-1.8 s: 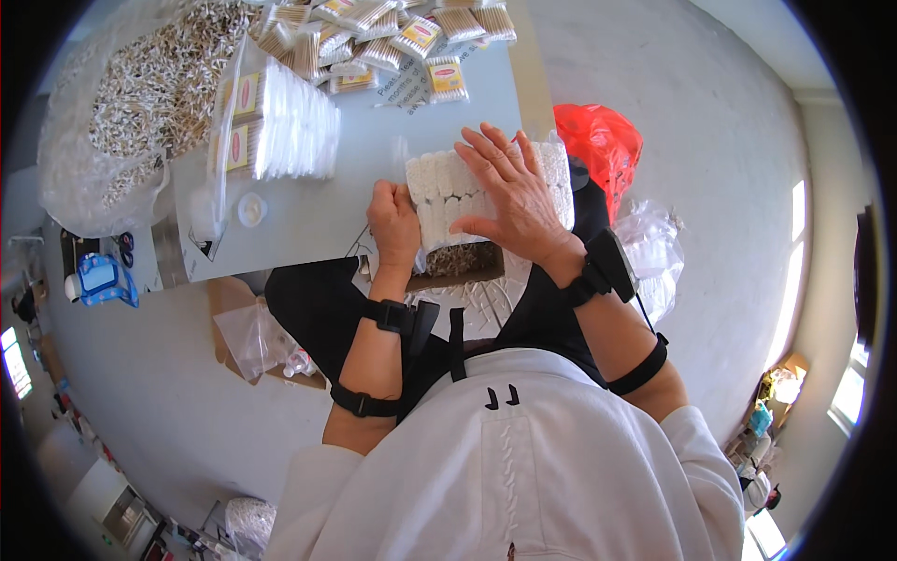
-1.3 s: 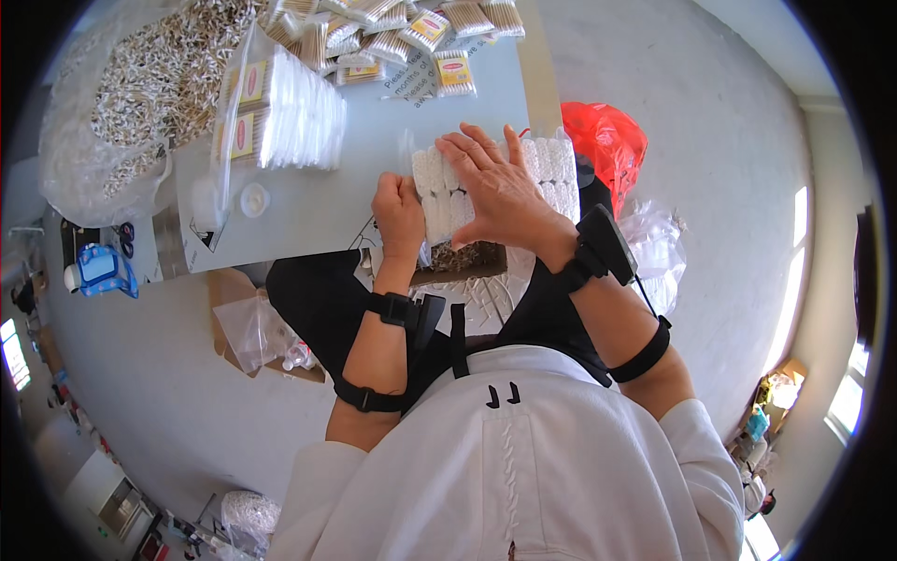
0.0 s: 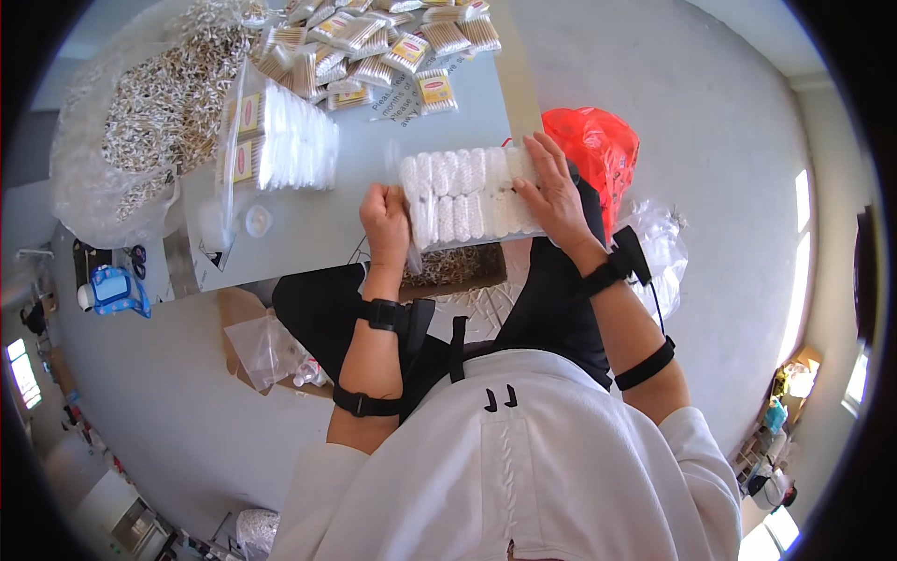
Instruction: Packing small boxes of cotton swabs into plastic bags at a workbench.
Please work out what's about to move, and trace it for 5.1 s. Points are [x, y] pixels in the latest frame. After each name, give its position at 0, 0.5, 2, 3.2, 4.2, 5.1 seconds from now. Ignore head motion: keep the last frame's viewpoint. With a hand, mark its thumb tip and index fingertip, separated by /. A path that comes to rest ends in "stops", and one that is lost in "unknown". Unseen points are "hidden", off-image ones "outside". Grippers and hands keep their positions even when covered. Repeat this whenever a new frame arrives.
clear plastic bag filled with cotton swab packs: [474, 194] [472, 190] [465, 196] [459, 202] [445, 203] [444, 203]
left hand: [396, 183]/[393, 198] [472, 171]/[458, 170] [460, 191]/[459, 183] [427, 216]/[417, 206] [378, 233]/[371, 213] [384, 218]/[373, 218]
right hand: [515, 184]/[527, 141] [549, 175]/[549, 128] [494, 169]/[495, 164] [502, 173]/[505, 165] [438, 194]/[451, 191] [437, 198]/[446, 185]

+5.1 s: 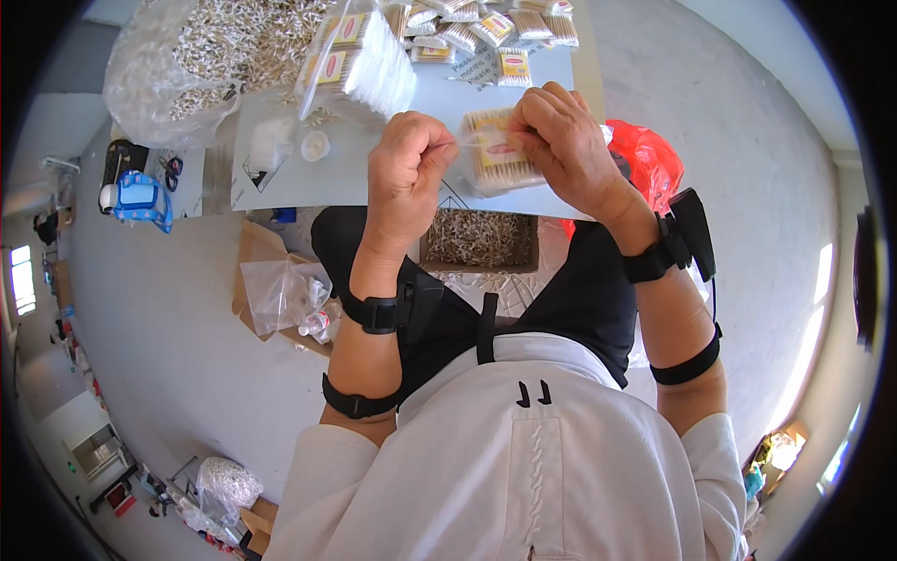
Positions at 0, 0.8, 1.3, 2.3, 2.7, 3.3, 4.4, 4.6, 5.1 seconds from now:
left hand: [455, 150]/[446, 146] [465, 157]/[460, 143] [465, 148]/[464, 143] [447, 156]/[450, 150] [459, 156]/[463, 147] [474, 149]/[480, 143] [466, 151]/[471, 141] [486, 152]/[496, 136] [567, 143]/[570, 136]
right hand: [511, 141]/[521, 131] [493, 150]/[498, 136] [500, 149]/[511, 138] [501, 144]/[517, 136] [501, 147]/[516, 137] [519, 148]/[528, 135] [635, 144]/[642, 136] [612, 149]/[612, 131] [593, 140]/[607, 137]

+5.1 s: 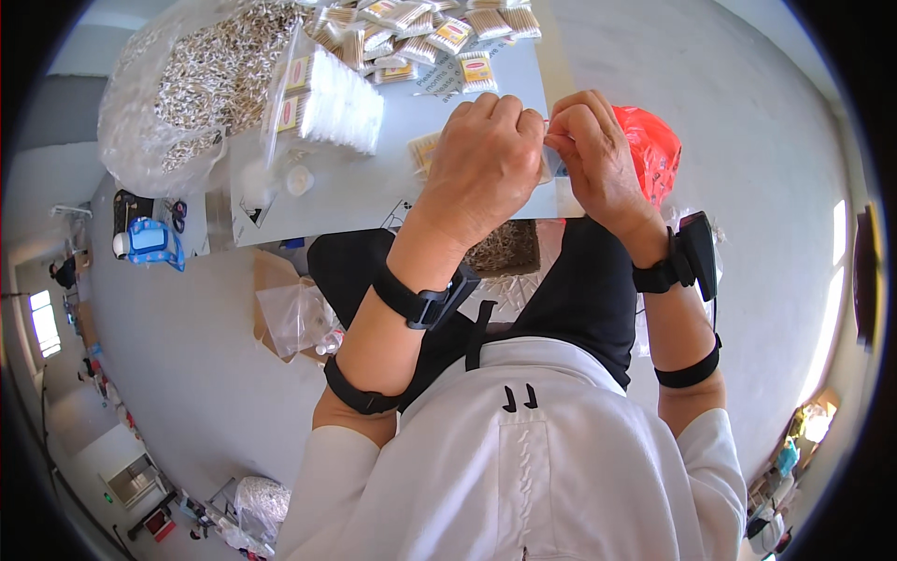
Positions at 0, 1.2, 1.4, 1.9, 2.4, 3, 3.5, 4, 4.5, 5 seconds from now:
left hand: [522, 146]/[523, 139] [437, 173]/[432, 164] [446, 168]/[440, 162] [431, 171]/[430, 164] [389, 194]/[387, 188] [395, 184]/[389, 177] [419, 170]/[419, 163] [417, 170]/[411, 169] [450, 169]/[437, 156] [397, 175]/[400, 184]
right hand: [550, 138]/[563, 133] [488, 154]/[491, 144] [489, 155]/[494, 145] [487, 153]/[495, 144] [485, 155]/[495, 145] [472, 159]/[481, 148] [466, 164]/[468, 151] [564, 137]/[568, 126] [549, 147]/[548, 141] [592, 120]/[590, 111]

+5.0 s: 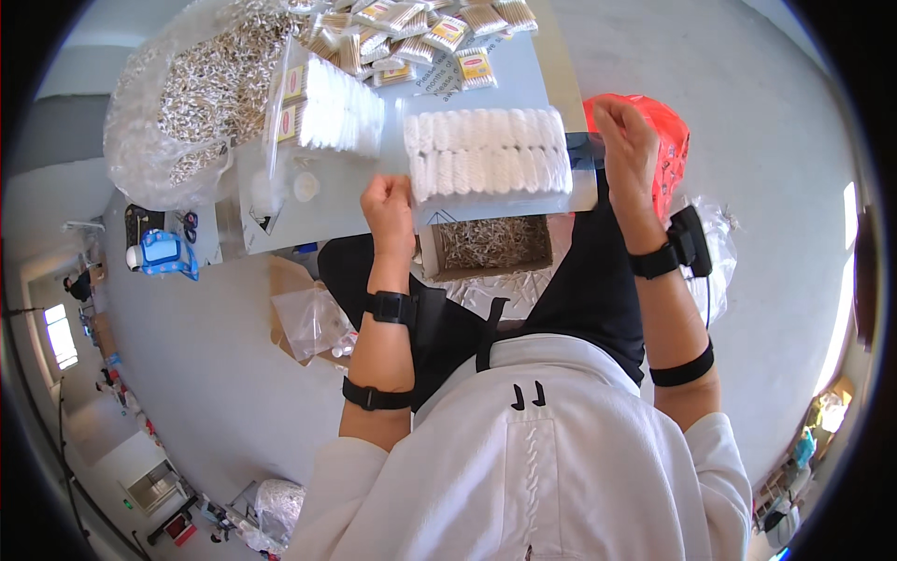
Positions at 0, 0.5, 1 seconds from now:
left hand: [403, 176]/[406, 184] [512, 177]/[483, 124] [460, 188]/[419, 148]
right hand: [594, 111]/[591, 102] [510, 164]/[511, 118] [551, 145]/[569, 109]

